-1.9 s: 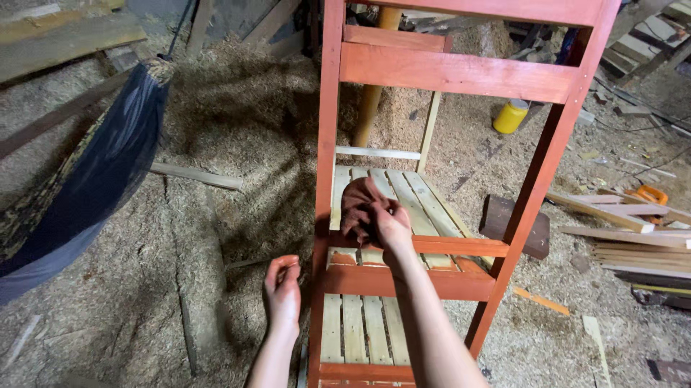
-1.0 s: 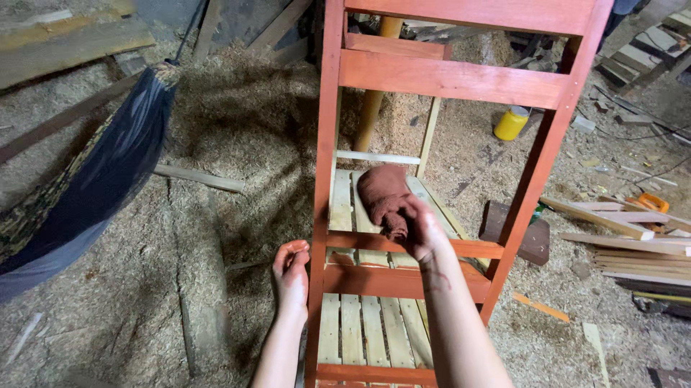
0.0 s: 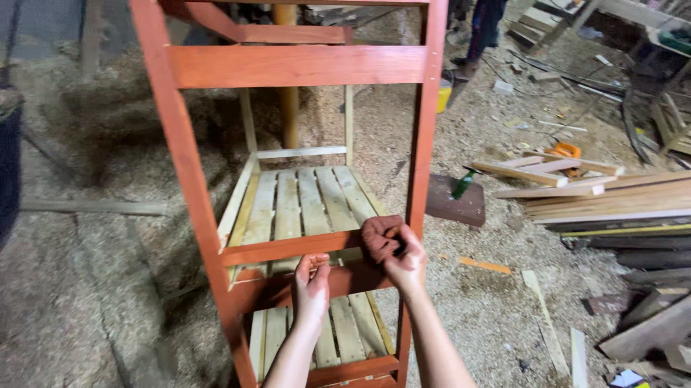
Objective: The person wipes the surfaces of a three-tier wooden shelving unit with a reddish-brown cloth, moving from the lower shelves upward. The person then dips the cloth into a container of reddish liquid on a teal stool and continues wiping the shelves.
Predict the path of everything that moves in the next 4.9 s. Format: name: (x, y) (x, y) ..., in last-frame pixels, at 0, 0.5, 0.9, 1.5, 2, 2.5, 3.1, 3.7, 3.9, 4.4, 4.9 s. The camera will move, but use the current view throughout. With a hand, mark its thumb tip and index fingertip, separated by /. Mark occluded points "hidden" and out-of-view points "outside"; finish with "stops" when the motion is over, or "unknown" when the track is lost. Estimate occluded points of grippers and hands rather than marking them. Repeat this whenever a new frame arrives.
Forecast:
reddish-brown cloth: (381, 238) (450, 243) (380, 246) (357, 239) (385, 216) (406, 247) (416, 275) (405, 237) (379, 240) (285, 250) (230, 255)
left hand: (326, 264)/(325, 259) (368, 271)/(369, 263) (383, 269)/(381, 253) (365, 229)/(356, 219) (389, 201)/(376, 212) (411, 240)/(403, 241) (399, 296)/(404, 267) (319, 274)/(315, 255) (294, 279)/(290, 260) (230, 300)/(228, 282) (177, 320)/(170, 301)
right hand: (391, 248)/(391, 236) (449, 245)/(458, 236) (383, 259)/(406, 230) (405, 257)/(404, 230) (437, 252)/(434, 237) (432, 261)/(428, 246) (401, 272)/(412, 252) (399, 248)/(426, 234) (372, 251)/(401, 237) (276, 268)/(309, 245) (222, 277)/(251, 248)

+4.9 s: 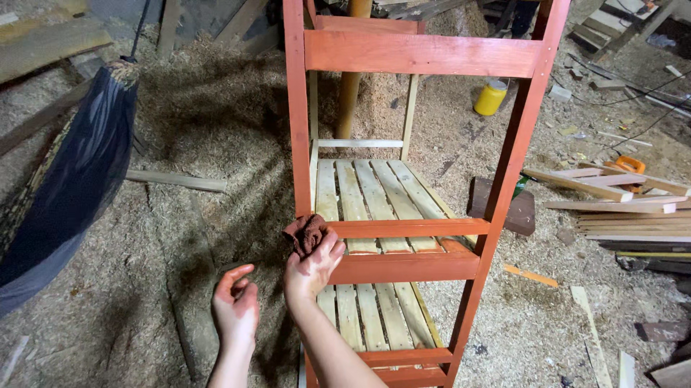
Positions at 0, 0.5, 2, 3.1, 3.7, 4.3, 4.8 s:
reddish-brown cloth: (308, 234) (281, 284) (296, 238) (516, 241) (477, 263) (404, 261) (390, 243)
left hand: (255, 288)/(250, 270) (238, 278)/(230, 271) (281, 272)/(281, 263) (422, 268)/(425, 259) (426, 261)/(424, 251) (391, 239)/(391, 239) (382, 217)/(383, 221)
right hand: (298, 253)/(328, 229) (277, 273)/(289, 256) (300, 246)/(303, 231) (521, 245)/(532, 241) (481, 262)/(500, 251) (415, 247)/(421, 237) (391, 242)/(398, 220)

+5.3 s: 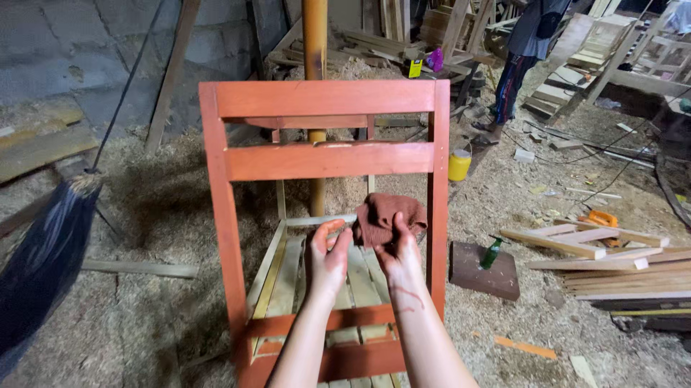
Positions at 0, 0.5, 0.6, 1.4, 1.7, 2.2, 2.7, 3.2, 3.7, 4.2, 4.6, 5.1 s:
reddish-brown cloth: (390, 219) (407, 197) (404, 196) (301, 198) (275, 198) (263, 193) (304, 203) (325, 195) (371, 240) (344, 325) (373, 375) (430, 381)
left hand: (347, 231)/(342, 222) (353, 240)/(352, 233) (351, 242)/(350, 235) (267, 250)/(268, 242) (246, 260)/(247, 252) (231, 268)/(234, 261) (245, 269)/(249, 265) (279, 258)/(282, 253) (333, 272)/(326, 256) (327, 327)/(330, 315) (362, 360)/(360, 354) (426, 369)/(419, 363)
right hand: (399, 209)/(390, 207) (406, 199)/(429, 199) (403, 199)/(430, 194) (297, 205)/(321, 196) (274, 209)/(286, 192) (266, 196)/(270, 183) (306, 202)/(314, 194) (334, 197)/(331, 180) (379, 231)/(386, 220) (363, 320)/(364, 302) (389, 371)/(396, 358) (458, 366)/(444, 364)

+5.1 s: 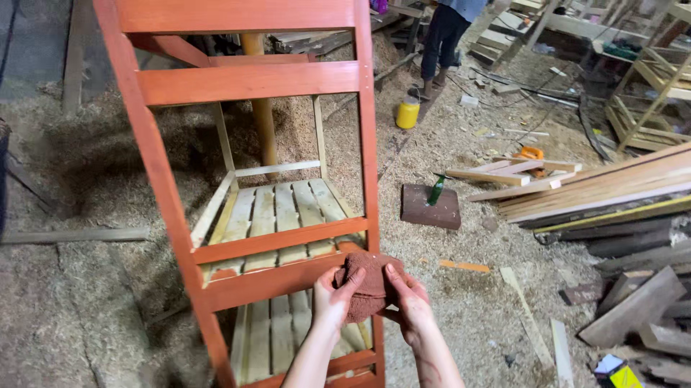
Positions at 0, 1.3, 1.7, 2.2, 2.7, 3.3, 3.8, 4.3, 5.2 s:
reddish-brown cloth: (367, 283) (395, 220) (396, 180) (360, 158) (360, 138) (342, 156) (377, 331) outside outside
left hand: (363, 273)/(359, 271) (374, 208)/(377, 211) (379, 176)/(380, 183) (339, 156)/(328, 161) (332, 148)/(323, 152) (370, 162)/(339, 160) (369, 369)/(344, 378) outside outside
right hand: (389, 267)/(380, 270) (414, 207)/(406, 195) (404, 169)/(394, 159) (369, 132)/(356, 127) (355, 113)/(355, 112) (337, 115)/(319, 128) (364, 312)/(328, 327) outside outside

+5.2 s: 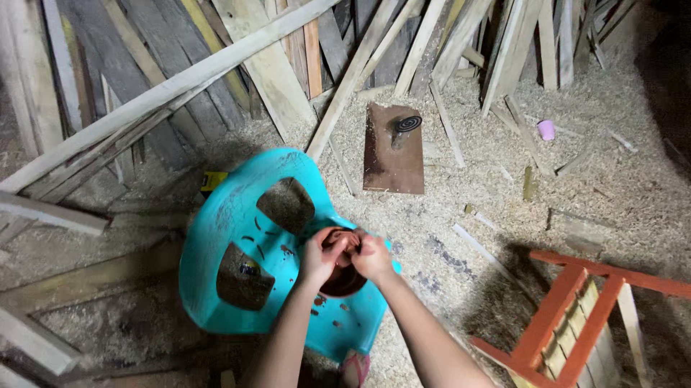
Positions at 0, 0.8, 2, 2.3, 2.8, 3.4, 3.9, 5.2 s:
reddish-brown cloth: (344, 248) (344, 266) (346, 273) (343, 272) (345, 272) (336, 280) hidden (344, 273)
left hand: (346, 238)/(342, 231) (328, 249)/(333, 252) (327, 258)/(336, 260) (325, 259)/(331, 263) (326, 256)/(334, 259) (347, 277)/(341, 265) (345, 273)/(340, 258) (330, 272)/(332, 258)
right hand: (348, 246)/(348, 235) (326, 269)/(326, 263) (322, 270)/(332, 264) (316, 274)/(325, 268) (320, 275)/(328, 271) (330, 278)/(337, 278) (324, 275)/(332, 276) (350, 268)/(345, 265)

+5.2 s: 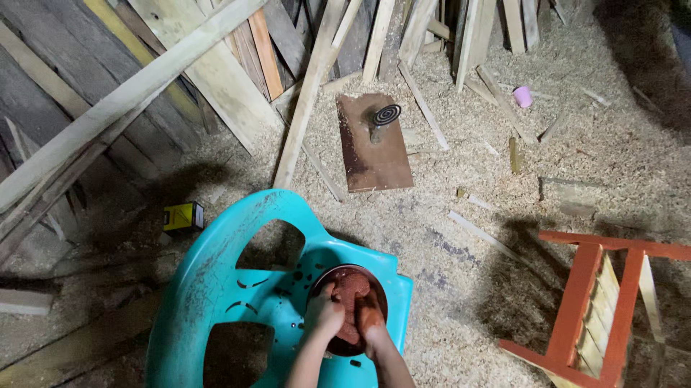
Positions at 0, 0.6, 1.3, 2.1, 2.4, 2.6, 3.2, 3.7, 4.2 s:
reddish-brown cloth: (351, 296) (344, 286) (347, 307) (348, 308) (350, 304) (351, 304) (353, 321) (347, 315) (345, 317)
left hand: (335, 298)/(333, 281) (323, 277)/(326, 282) (330, 276)/(343, 289) (336, 270)/(344, 271) (340, 266)/(359, 266) (337, 261)/(359, 260) (344, 286)/(358, 293) (340, 288)/(334, 293) (334, 288)/(353, 282)
right hand: (358, 292)/(351, 287) (336, 287)/(339, 277) (365, 283)/(357, 282) (340, 281)/(356, 290) (344, 293)/(355, 297) (343, 305)/(354, 304) (346, 293)/(354, 293) (347, 288)/(357, 283) (340, 290)/(341, 282)

